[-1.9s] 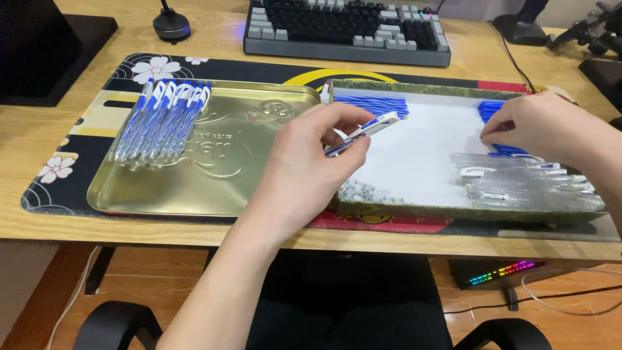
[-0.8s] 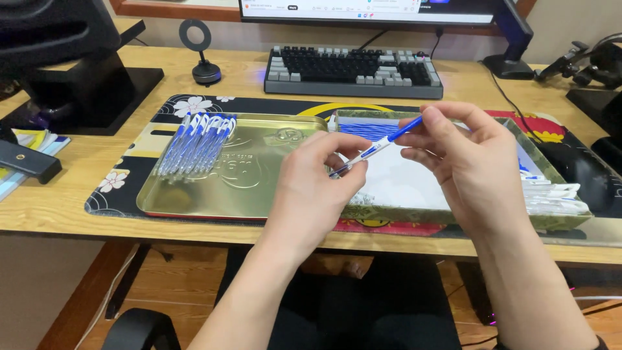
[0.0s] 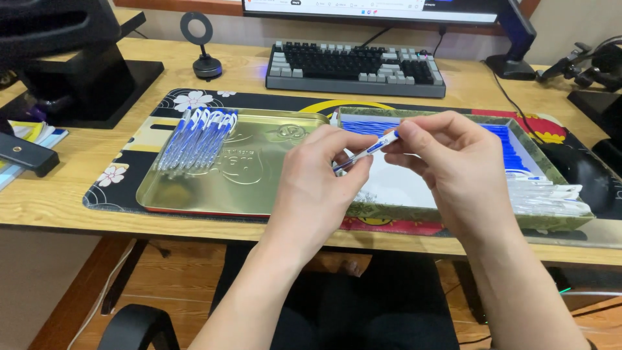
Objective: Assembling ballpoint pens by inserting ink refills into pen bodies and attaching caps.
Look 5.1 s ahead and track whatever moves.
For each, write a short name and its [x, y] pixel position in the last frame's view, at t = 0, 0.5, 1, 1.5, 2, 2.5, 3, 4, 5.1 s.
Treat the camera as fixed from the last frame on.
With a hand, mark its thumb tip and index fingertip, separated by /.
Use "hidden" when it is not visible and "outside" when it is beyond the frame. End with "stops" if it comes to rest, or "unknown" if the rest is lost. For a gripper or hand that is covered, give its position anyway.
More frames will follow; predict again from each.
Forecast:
clear pen barrel with white clip: [358, 157] [354, 144] [365, 129] [376, 126] [368, 119] [382, 107] [237, 117] hidden hidden
blue pen plunger: [398, 133] [384, 135] hidden hidden hidden [414, 98] [246, 96] hidden hidden
left hand: [368, 158]/[378, 144] [357, 150]/[362, 129] [360, 133]/[361, 127] [374, 130]/[373, 122] [362, 122]/[362, 127] [379, 111]/[376, 112] [238, 120]/[233, 115] [350, 134]/[357, 136] [369, 111]/[368, 97]
right hand: [406, 127]/[404, 132] [396, 147]/[377, 136] [388, 149]/[383, 124] [403, 153]/[394, 112] [398, 133]/[398, 97] [431, 118]/[430, 81] [457, 123]/[448, 100] [500, 153]/[497, 155] [418, 110]/[409, 104]

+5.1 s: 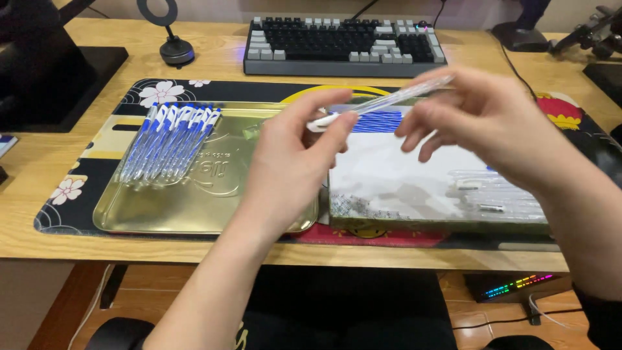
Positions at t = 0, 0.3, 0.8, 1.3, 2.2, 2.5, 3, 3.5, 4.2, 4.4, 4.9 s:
clear pen barrel with white clip: [381, 102] [250, 93] [228, 86] [297, 113] [335, 144] [342, 149] [349, 151] [318, 130] [281, 139] [279, 138] [298, 115]
small metal spring: hidden hidden hidden [367, 148] [391, 119] [379, 132] [384, 134] hidden hidden hidden hidden
thin blue ink refill: hidden hidden hidden hidden hidden hidden hidden hidden hidden [339, 128] [390, 54]
left hand: [354, 118]/[354, 96] [232, 78]/[242, 70] [206, 58]/[221, 58] [309, 114]/[311, 98] [361, 141]/[371, 132] [374, 145]/[386, 139] [383, 149]/[365, 157] [341, 128]/[337, 125] [304, 135]/[304, 134] [300, 133]/[303, 134] [305, 121]/[314, 100]
right hand: [416, 111]/[404, 102] [363, 201]/[357, 196] [374, 197]/[370, 202] [377, 156]/[374, 149] [405, 116]/[399, 115] [389, 129]/[382, 126] [391, 127]/[388, 122] [393, 124]/[394, 133] [356, 130]/[363, 135] [356, 135]/[364, 139] [392, 42]/[396, 33]

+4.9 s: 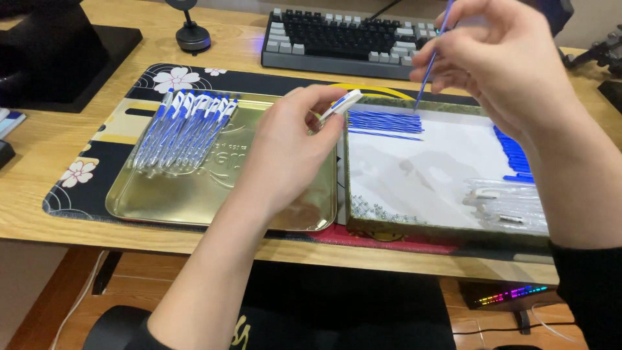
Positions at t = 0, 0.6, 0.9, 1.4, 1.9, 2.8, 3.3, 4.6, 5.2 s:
clear pen barrel with white clip: [331, 111] [368, 105] [358, 112] [364, 115] [394, 126] [384, 118] [384, 123] [393, 136] [294, 103]
thin blue ink refill: [433, 55] [452, 45] [403, 86] hidden hidden hidden hidden hidden hidden
blue pen plunger: hidden hidden hidden hidden [497, 91] [450, 85] [428, 105] [420, 126] [308, 82]
left hand: [339, 118]/[348, 97] [376, 111]/[398, 94] [368, 114]/[389, 100] [375, 120]/[387, 106] [421, 125]/[414, 126] [414, 112]/[408, 117] [414, 120]/[409, 123] [397, 138]/[401, 127] [290, 112]/[301, 100]
right hand: [437, 43]/[443, 34] [457, 44]/[470, 40] [485, 122]/[487, 126] [512, 172]/[514, 174] [530, 67]/[524, 74] [479, 73]/[473, 75] [437, 106]/[437, 111] [443, 136]/[417, 131] [473, 133]/[443, 135]

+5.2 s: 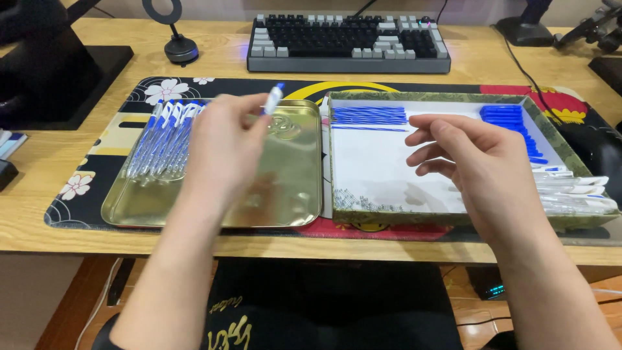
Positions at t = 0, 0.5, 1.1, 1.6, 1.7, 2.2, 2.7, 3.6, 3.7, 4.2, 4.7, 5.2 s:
clear pen barrel with white clip: [268, 107] [195, 120] hidden hidden hidden hidden hidden hidden hidden hidden hidden hidden
clear pen barrel with white clip: hidden hidden hidden hidden hidden hidden [495, 169] [310, 70] [308, 77] [320, 96] [338, 97] [331, 95]
left hand: [264, 117]/[275, 104] [192, 122]/[193, 116] [280, 20]/[262, 51] [313, 33]/[316, 41] [317, 39]/[323, 45] [324, 121]/[345, 125] [332, 132]/[351, 136] [306, 103]/[322, 101] [301, 107]/[315, 103] [306, 127]/[323, 134] [320, 127]/[341, 130] [312, 125]/[307, 121]
right hand: [435, 122]/[409, 126] [442, 119]/[419, 125] [445, 128]/[426, 141] [451, 128]/[434, 145] [457, 129]/[437, 144] [465, 142]/[462, 145] [470, 167]/[470, 170] [360, 194]/[353, 193] [356, 203]/[356, 202] [349, 201]/[350, 206] [366, 191]/[366, 196] [365, 176]/[360, 178]

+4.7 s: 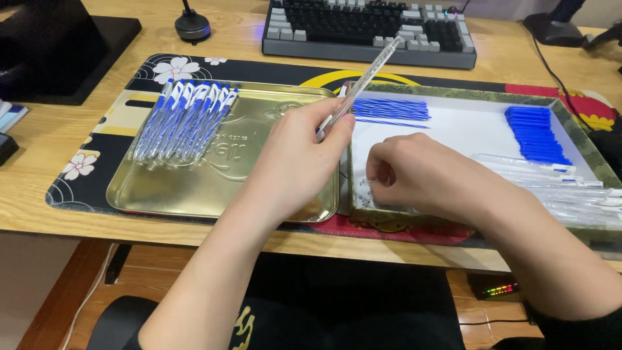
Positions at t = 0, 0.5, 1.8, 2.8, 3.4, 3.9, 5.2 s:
clear pen barrel with white clip: [360, 86] [353, 83] [369, 89] [337, 112] [359, 109] [347, 108] [342, 111]
small metal spring: hidden [378, 166] [420, 59] hidden hidden hidden hidden
thin blue ink refill: [391, 123] [391, 123] [391, 123] [433, 65] [439, 75] [327, 128] [323, 128]
left hand: [349, 118]/[369, 122] [339, 115]/[332, 110] [387, 101]/[366, 91] [354, 122]/[348, 113] [378, 117]/[372, 109] [368, 111]/[359, 106] [363, 113]/[357, 110]
right hand: [388, 188]/[387, 194] [388, 173]/[382, 174] [426, 61]/[425, 50] [428, 93]/[428, 85] [414, 98]/[398, 90] [486, 142]/[482, 146] [510, 133]/[504, 137]

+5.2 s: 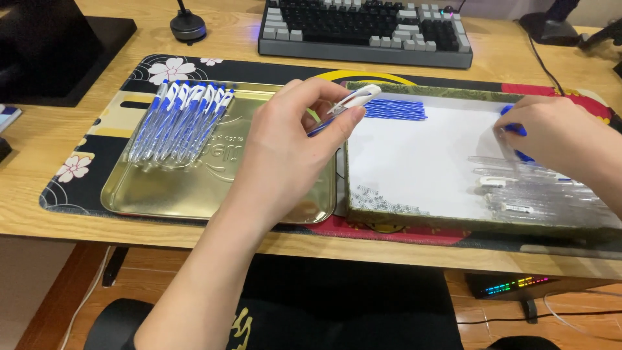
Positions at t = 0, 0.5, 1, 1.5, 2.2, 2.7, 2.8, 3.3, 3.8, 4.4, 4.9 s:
clear pen barrel with white clip: [338, 110] [343, 109] [342, 110] [366, 104] [400, 103] [393, 107] [394, 106] [391, 119] [380, 138] [391, 131] [394, 118]
thin blue ink refill: [319, 127] [322, 129] [324, 126] [348, 120] [378, 115] [371, 119] [371, 120] [369, 129] hidden hidden hidden
blue pen plunger: hidden hidden hidden [524, 80] [479, 63] [464, 73] [465, 73] [447, 95] [420, 126] [432, 125] [436, 110]
left hand: [358, 112]/[352, 109] [362, 112]/[356, 107] [363, 110]/[356, 105] [385, 107]/[380, 100] [417, 106]/[423, 96] [409, 110]/[417, 99] [405, 110]/[416, 101] [407, 120]/[415, 108] [392, 143]/[393, 123] [388, 139]/[385, 134] [398, 123]/[393, 118]
right hand: [506, 131]/[500, 135] [508, 134]/[502, 136] [517, 131]/[512, 145] [549, 54]/[546, 47] [517, 40]/[515, 37] [490, 62]/[490, 55] [494, 61]/[486, 53] [465, 88]/[457, 82] [429, 148]/[414, 121] [454, 155]/[431, 120] [449, 147]/[438, 98]

